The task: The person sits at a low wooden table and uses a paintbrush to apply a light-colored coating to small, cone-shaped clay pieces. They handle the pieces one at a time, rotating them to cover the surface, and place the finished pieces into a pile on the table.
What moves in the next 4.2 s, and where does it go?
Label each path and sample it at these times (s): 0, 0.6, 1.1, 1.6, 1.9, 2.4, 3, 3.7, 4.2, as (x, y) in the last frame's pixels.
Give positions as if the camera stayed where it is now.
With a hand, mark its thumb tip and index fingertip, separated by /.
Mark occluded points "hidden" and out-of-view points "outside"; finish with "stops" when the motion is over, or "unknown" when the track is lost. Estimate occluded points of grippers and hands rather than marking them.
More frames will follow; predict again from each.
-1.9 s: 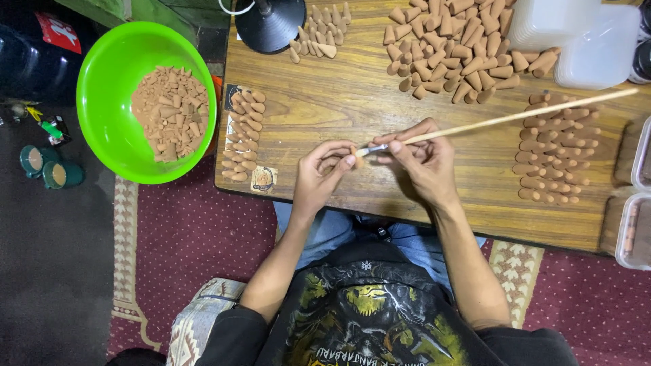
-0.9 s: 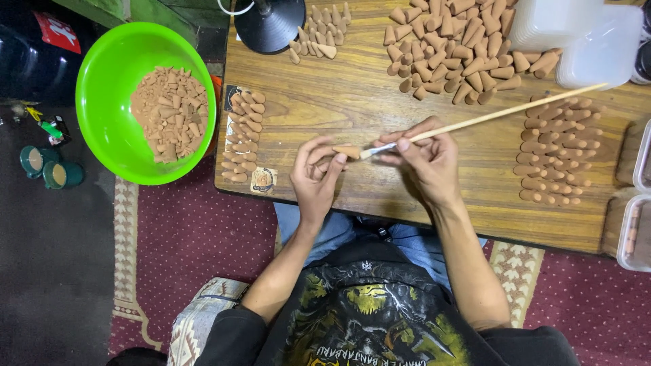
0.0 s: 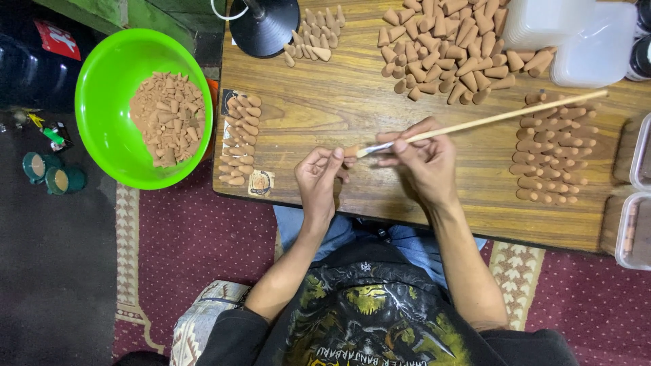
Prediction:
long wooden paintbrush: (483, 121) (505, 149) (506, 152) (505, 147) (503, 136) (494, 120) (481, 116) (484, 122) (489, 123)
left hand: (341, 148)/(345, 158) (351, 153)/(346, 136) (352, 155)/(352, 136) (358, 167)/(348, 147) (358, 168)/(349, 148) (352, 161)/(351, 152) (349, 164)/(347, 157) (347, 162)/(350, 165) (352, 161)/(349, 155)
right hand: (397, 141)/(403, 136) (395, 141)/(402, 139) (399, 138)/(406, 135) (395, 149)/(403, 146) (384, 152)/(394, 147) (393, 137)/(398, 130) (388, 139)/(393, 133) (396, 137)/(401, 132) (406, 135)/(412, 131)

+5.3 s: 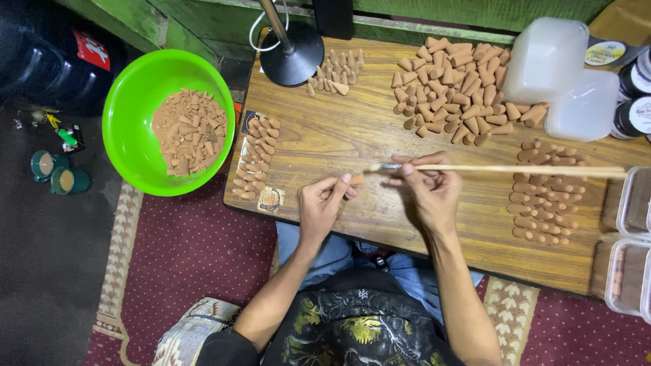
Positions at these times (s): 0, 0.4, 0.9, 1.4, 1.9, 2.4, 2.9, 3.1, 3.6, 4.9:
long wooden paintbrush: (496, 169) (511, 175) (508, 167) (489, 167) (482, 164) (497, 172) (483, 164) (486, 164) (477, 162) (413, 126)
small brown clay cone: (355, 180) (352, 175) (348, 178) (353, 183) (357, 186) (353, 179) (359, 183) (361, 186) (358, 186) (336, 177)
left hand: (348, 175)/(356, 191) (354, 183)/(352, 171) (354, 197)/(350, 173) (355, 190)/(354, 183) (360, 189)/(358, 182) (357, 183)/(356, 176) (362, 186)/(358, 173) (362, 190)/(358, 176) (359, 189)/(353, 178) (339, 184)/(333, 176)
right hand: (403, 164)/(410, 160) (416, 160)/(425, 159) (414, 159)/(422, 157) (394, 171)/(400, 166) (393, 177)/(397, 172) (406, 168)/(411, 164) (410, 168)/(415, 165) (411, 168)/(415, 165) (403, 175)/(408, 169) (396, 188)/(401, 169)

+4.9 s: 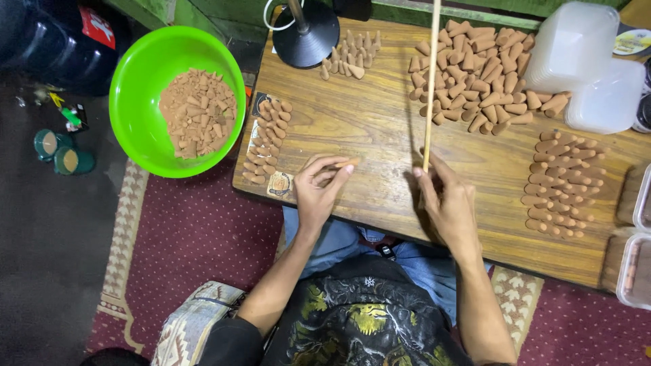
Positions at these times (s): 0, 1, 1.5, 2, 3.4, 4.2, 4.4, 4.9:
long wooden paintbrush: (429, 112) (416, 128) (416, 128) (416, 128) (416, 128) (416, 128) (416, 128) (416, 140)
small brown clay cone: (348, 163) (287, 187) (271, 179) (277, 179) stops
small brown clay cone: hidden hidden hidden hidden (531, 105) (521, 119) (490, 129) (421, 145)
left hand: (353, 169)/(347, 160) (278, 194)/(259, 180) (229, 184)/(224, 178) (240, 188)/(236, 186) (478, 143)/(483, 127) (463, 134)/(462, 119) (473, 163)/(480, 127) (417, 157)/(418, 143)
right hand: (411, 175)/(416, 155) (281, 194)/(281, 180) (261, 182)/(262, 175) (263, 185)/(268, 174) (499, 146)/(499, 142) (513, 130)/(524, 124) (477, 140)/(491, 142) (431, 188)/(434, 168)

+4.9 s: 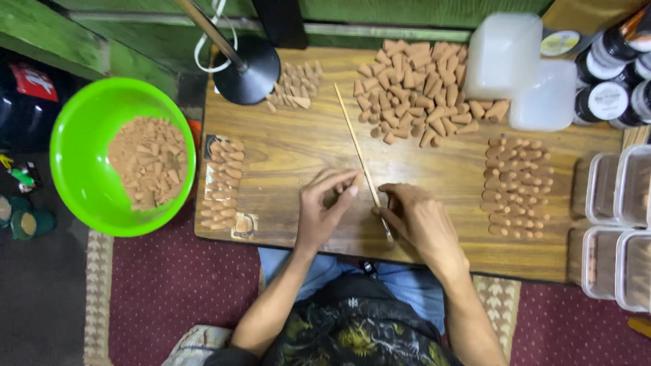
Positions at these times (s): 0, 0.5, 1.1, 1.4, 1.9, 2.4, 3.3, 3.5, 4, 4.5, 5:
long wooden paintbrush: (363, 163) (381, 186) (479, 113) (470, 144) (478, 151) (487, 172) (477, 184) (464, 214) (469, 216) stops
small brown clay cone: (355, 181) (338, 195) (328, 179) (327, 189) (331, 192) (332, 194) (332, 195) (325, 189) (327, 185) stops
left hand: (358, 189)/(357, 174) (342, 198)/(340, 187) (329, 183)/(330, 167) (329, 189)/(330, 167) (331, 195)/(335, 177) (332, 196)/(335, 178) (331, 196)/(334, 180) (328, 189)/(330, 173) (329, 186)/(330, 170) (331, 188)/(332, 172) (338, 190)/(335, 174)
right hand: (381, 212)/(381, 192) (401, 229)/(389, 206) (375, 168)/(380, 158) (362, 182)/(366, 175) (365, 176)/(370, 168) (372, 174)/(378, 167) (361, 209)/(361, 207) (368, 192)/(365, 188) (350, 214)/(345, 212) (360, 194)/(359, 189) (372, 183)/(371, 180)

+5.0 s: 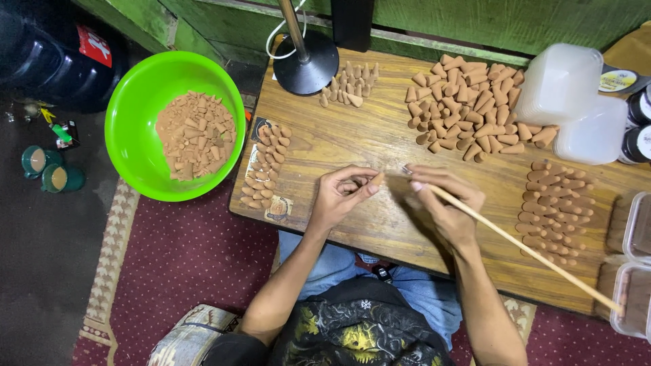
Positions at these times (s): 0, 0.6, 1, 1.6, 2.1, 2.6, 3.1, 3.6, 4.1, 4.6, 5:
long wooden paintbrush: (506, 235) (519, 225) (524, 213) (519, 216) (515, 197) (523, 206) (522, 200) (529, 200) (526, 207) (520, 199) (523, 209)
right hand: (414, 186)/(413, 182) (410, 180)/(413, 175) (406, 184)/(412, 179) (401, 188)/(413, 186) (403, 186)/(413, 184) (399, 185)/(411, 185) (410, 185)/(421, 184) (422, 175)/(434, 173) (414, 178)/(424, 174) (395, 197)/(406, 191) (400, 191)/(413, 189)

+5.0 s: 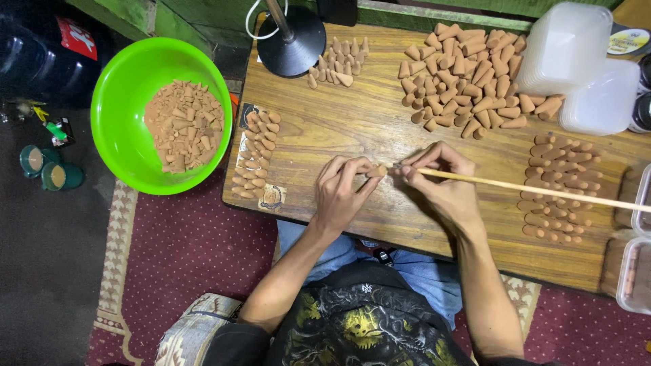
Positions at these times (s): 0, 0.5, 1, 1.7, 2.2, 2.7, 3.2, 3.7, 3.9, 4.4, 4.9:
long wooden paintbrush: (524, 188) (524, 180) (527, 185) (527, 188) (531, 176) (515, 172) (525, 176) (530, 177) (519, 168) (518, 178) (519, 168)
right hand: (395, 174)/(408, 171) (402, 170)/(414, 169) (394, 169)/(407, 168) (398, 160)/(409, 163) (411, 159)/(427, 160) (398, 178)/(415, 175) (401, 163)/(415, 162) (412, 156)/(425, 158) (399, 166)/(414, 163) stops

